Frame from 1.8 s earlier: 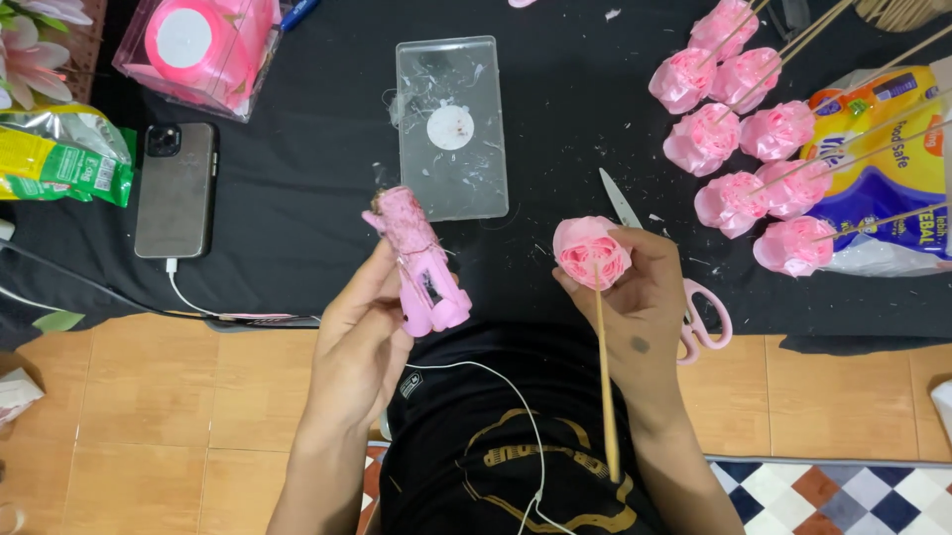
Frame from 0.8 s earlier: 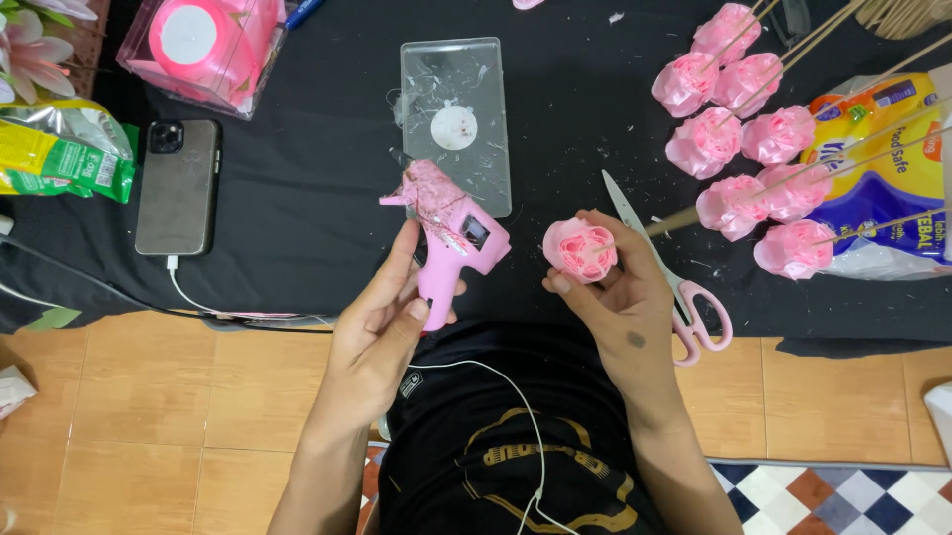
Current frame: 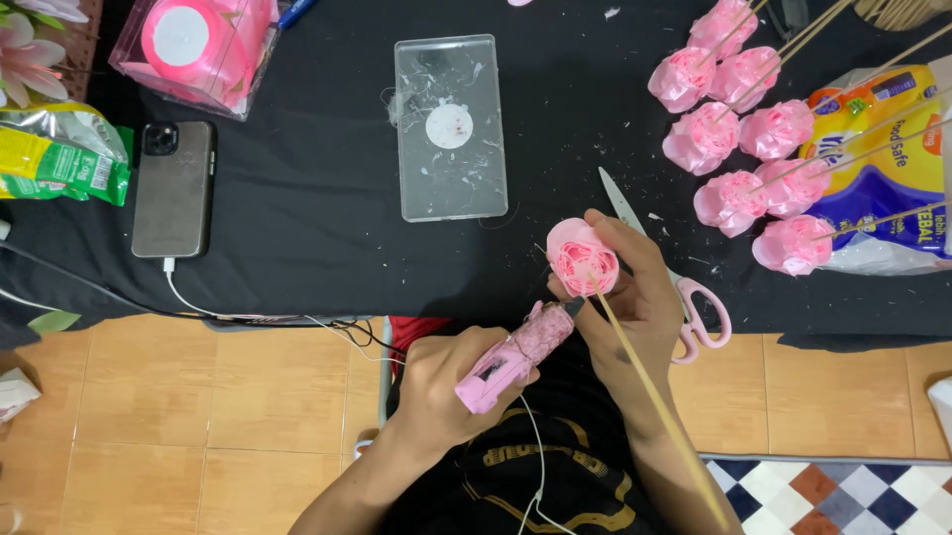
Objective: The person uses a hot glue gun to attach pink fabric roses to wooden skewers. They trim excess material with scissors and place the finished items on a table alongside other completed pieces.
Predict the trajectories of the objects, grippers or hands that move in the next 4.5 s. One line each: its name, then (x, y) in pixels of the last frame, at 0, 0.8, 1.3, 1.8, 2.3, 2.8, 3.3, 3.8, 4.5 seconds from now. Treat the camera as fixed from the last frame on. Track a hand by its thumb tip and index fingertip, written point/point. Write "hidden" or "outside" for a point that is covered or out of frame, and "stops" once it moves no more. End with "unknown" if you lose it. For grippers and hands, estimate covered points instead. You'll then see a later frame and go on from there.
pink hot glue gun: (516, 354) (529, 355) (522, 346) (516, 346) (518, 350) (518, 353) (516, 372) (377, 377) (391, 313)
pink fabric rose on a skewer: (582, 257) (580, 258) (582, 258) (583, 258) (588, 258) (589, 257) (590, 257) (558, 271) (554, 275)
left hand: (536, 367)/(505, 347) (532, 351)/(515, 345) (529, 351)/(501, 341) (516, 342)/(494, 345) (512, 340)/(492, 354) (505, 344)/(487, 362) (496, 355)/(491, 364) (524, 354)/(524, 337) (437, 335)/(454, 315)
right hand: (552, 282)/(592, 223) (553, 288)/(593, 234) (566, 282)/(595, 232) (574, 279)/(599, 230) (586, 279)/(605, 233) (591, 277)/(607, 232) (569, 270)/(604, 228) (536, 291)/(571, 243) (537, 303)/(583, 266)

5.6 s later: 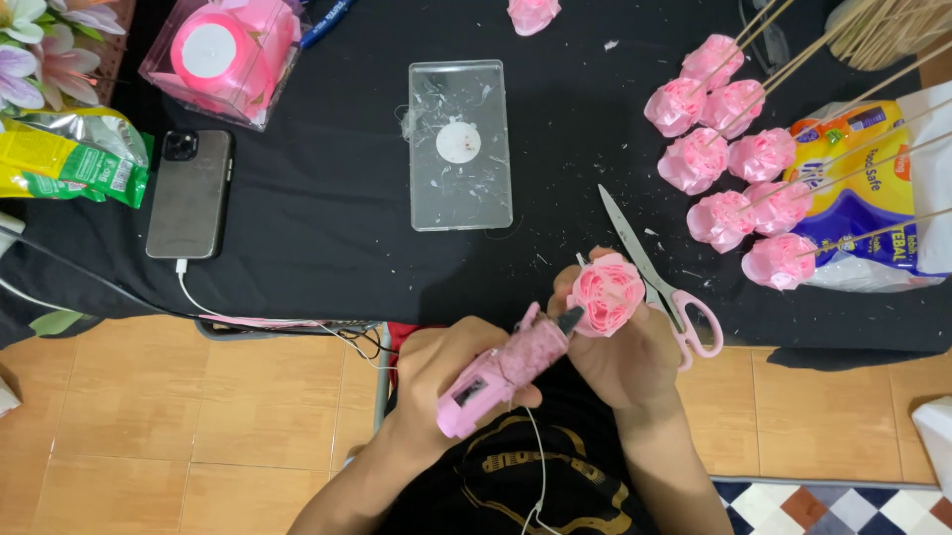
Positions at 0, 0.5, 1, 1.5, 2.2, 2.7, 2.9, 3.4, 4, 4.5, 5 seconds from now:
pink hot glue gun: (503, 372) (520, 374) (513, 371) (490, 373) (529, 373) (533, 378) (535, 379) (537, 380) (395, 209) (411, 230) (411, 230)
pink fabric rose on a skewer: (605, 294) (606, 299) (608, 297) (618, 293) (609, 297) (611, 294) (613, 292) (617, 285) (617, 258) (605, 284) (576, 289)
left hand: (541, 394)/(505, 352) (559, 389)/(507, 357) (548, 385)/(497, 359) (531, 391)/(490, 350) (561, 392)/(511, 363) (563, 387)/(509, 373) (565, 400)/(503, 378) (561, 387)/(516, 368) (379, 252)/(361, 196) (588, 325)/(605, 287) (593, 314)/(592, 318)
right hand: (631, 306)/(592, 259) (631, 307)/(590, 262) (635, 308)/(594, 258) (645, 303)/(604, 257) (635, 309)/(597, 255) (637, 306)/(601, 253) (639, 307)/(603, 254) (641, 295)/(608, 246) (654, 265)/(605, 245) (613, 303)/(608, 243) (554, 309)/(583, 255)

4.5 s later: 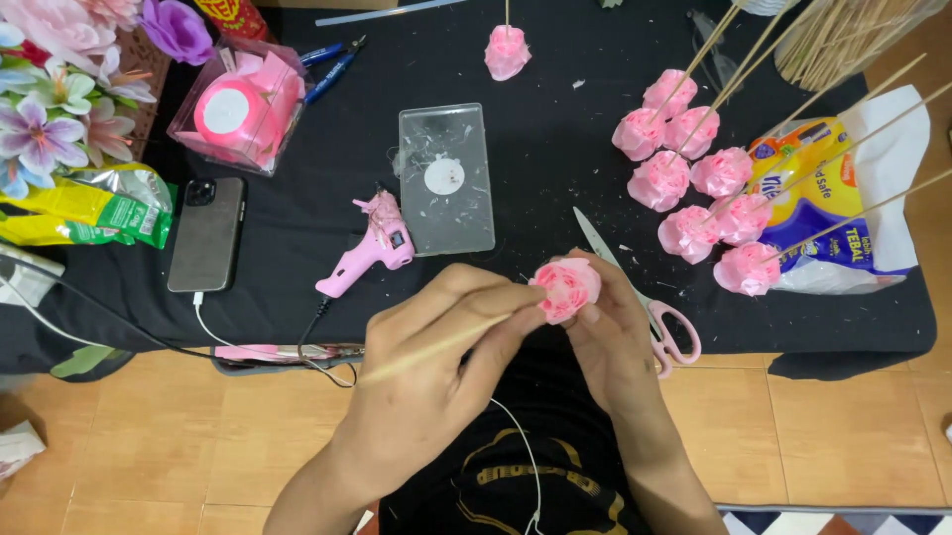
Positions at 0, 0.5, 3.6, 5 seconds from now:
pink fabric rose on a skewer: (565, 288) (540, 295) (618, 91) (618, 91)
pink fabric rose on a skewer: (506, 52) (506, 52) (526, 64) (557, 216)
left hand: (535, 316)/(545, 282) (539, 307)/(537, 310) (558, 4)/(565, 26) (507, 313)/(541, 294)
right hand: (582, 308)/(577, 256) (530, 318)/(554, 267) (764, 385)/(792, 456) (558, 277)/(615, 196)

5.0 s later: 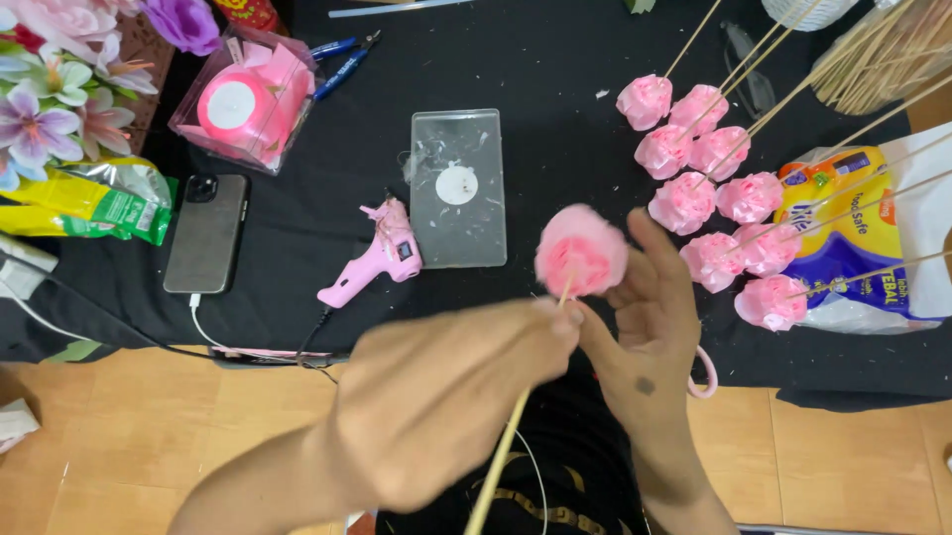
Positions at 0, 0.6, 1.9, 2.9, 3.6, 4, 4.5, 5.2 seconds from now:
pink hot glue gun: (384, 250) (384, 250) (476, 318) (488, 326) (484, 329) (474, 324) (479, 324) (472, 329)
pink fabric rose on a skewer: (580, 251) (498, 279) (525, 265) stops
left hand: (521, 367)/(560, 342) (497, 317)/(516, 303) (481, 348)/(472, 332) (490, 352)/(473, 341) (486, 355)/(469, 345) (477, 353)/(464, 330) (480, 350)/(468, 337) (472, 354)/(460, 346)
right hand: (571, 303)/(637, 220) (560, 296)/(560, 254) (547, 277)/(548, 261) (542, 269)/(539, 267) (550, 266)/(540, 266) (548, 259)/(548, 257) (548, 273)/(532, 269) (549, 273)/(533, 269)

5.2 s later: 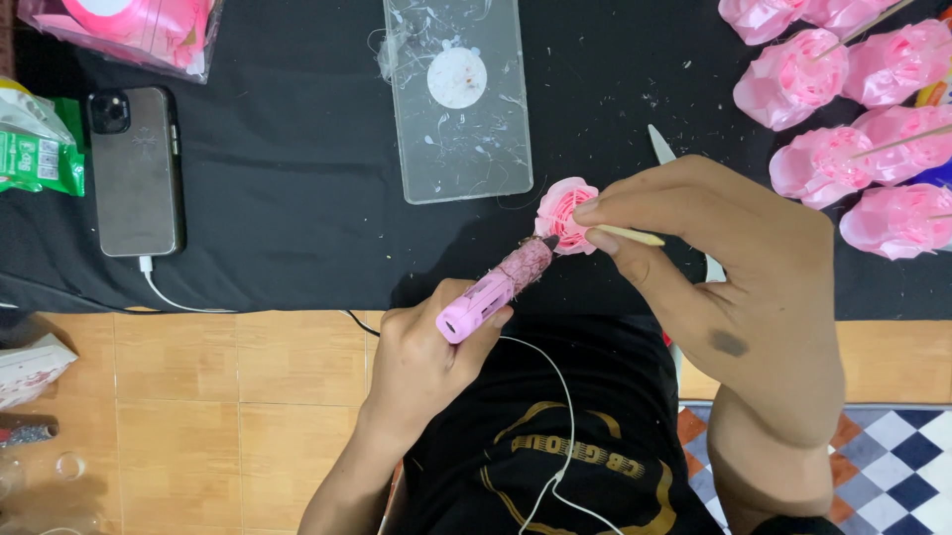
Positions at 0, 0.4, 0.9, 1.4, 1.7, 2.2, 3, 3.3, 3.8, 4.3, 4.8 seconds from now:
pink hot glue gun: (495, 288) (492, 291) (491, 292) (513, 290) (507, 284) (509, 284) (502, 290) (500, 291) (471, 299) (453, 266) outside
pink fabric rose on a skewer: (570, 215) (569, 216) (571, 216) (577, 228) (578, 226) (577, 226) (577, 226) (577, 226) (579, 224) (601, 207) (609, 194)
left hand: (496, 309)/(480, 300) (495, 311)/(477, 304) (492, 314)/(476, 302) (517, 313)/(497, 297) (509, 308)/(489, 294) (513, 307)/(490, 298) (506, 311)/(485, 303) (504, 314)/(481, 307) (481, 323)/(467, 291) (462, 287)/(445, 248) outside
right hand: (609, 224)/(588, 223) (611, 222)/(586, 225) (608, 215)/(597, 217) (627, 219)/(613, 216) (627, 224)/(605, 224) (641, 233)/(603, 228) (636, 233)/(597, 225) (637, 229)/(599, 227) (632, 229)/(603, 228) (650, 198)/(635, 194) (748, 196)/(839, 72)

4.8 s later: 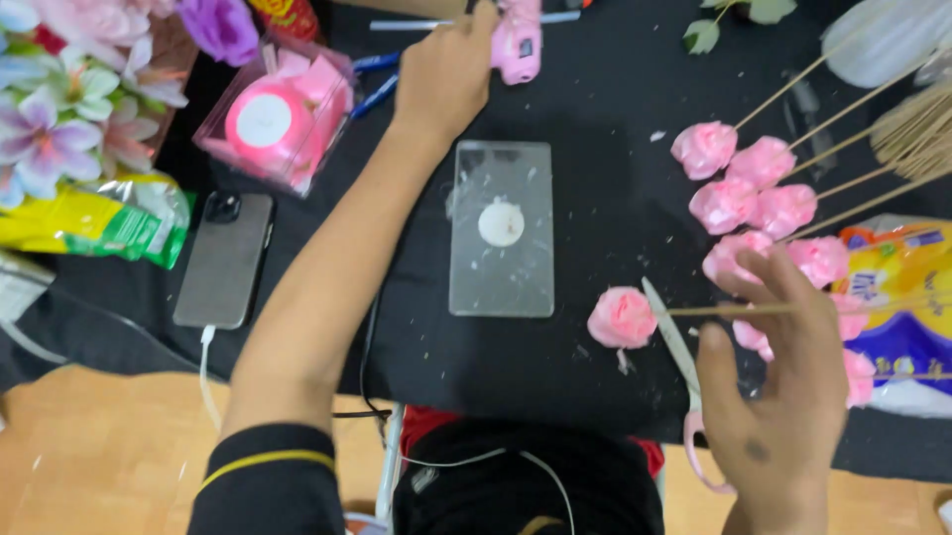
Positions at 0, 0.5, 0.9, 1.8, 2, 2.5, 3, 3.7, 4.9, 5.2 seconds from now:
pink hot glue gun: (516, 40) (526, 16) (443, 422) (438, 274) (353, 217) (515, 371) (524, 408) (535, 402) (526, 409) (520, 400)
pink fabric rose on a skewer: (622, 317) (622, 317) (622, 317) (622, 317) (622, 317) (627, 303) (616, 342) (610, 344) (612, 332) (614, 340)
long translucent glue stick: (473, 21) outside (560, 317) (545, 496) (332, 405) (310, 483) (377, 512) (409, 514) (409, 521) (392, 515)
left hand: (469, 60)/(483, 23) (466, 35)/(484, 17) (452, 415)/(444, 400) (423, 322)/(410, 282) (394, 240)/(383, 207) (539, 389)/(537, 357) (558, 432)/(528, 409) (566, 421)/(504, 417) (557, 425)/(509, 409) (553, 428)/(508, 404)
right hand: (724, 326)/(773, 258) (710, 418)/(718, 416) (561, 443)/(547, 295) (499, 378)/(454, 409) (572, 387)/(524, 369) (679, 309)/(678, 302) (666, 355)/(657, 348) (648, 368)/(645, 367) (655, 358)/(655, 362) (670, 358)/(658, 362)

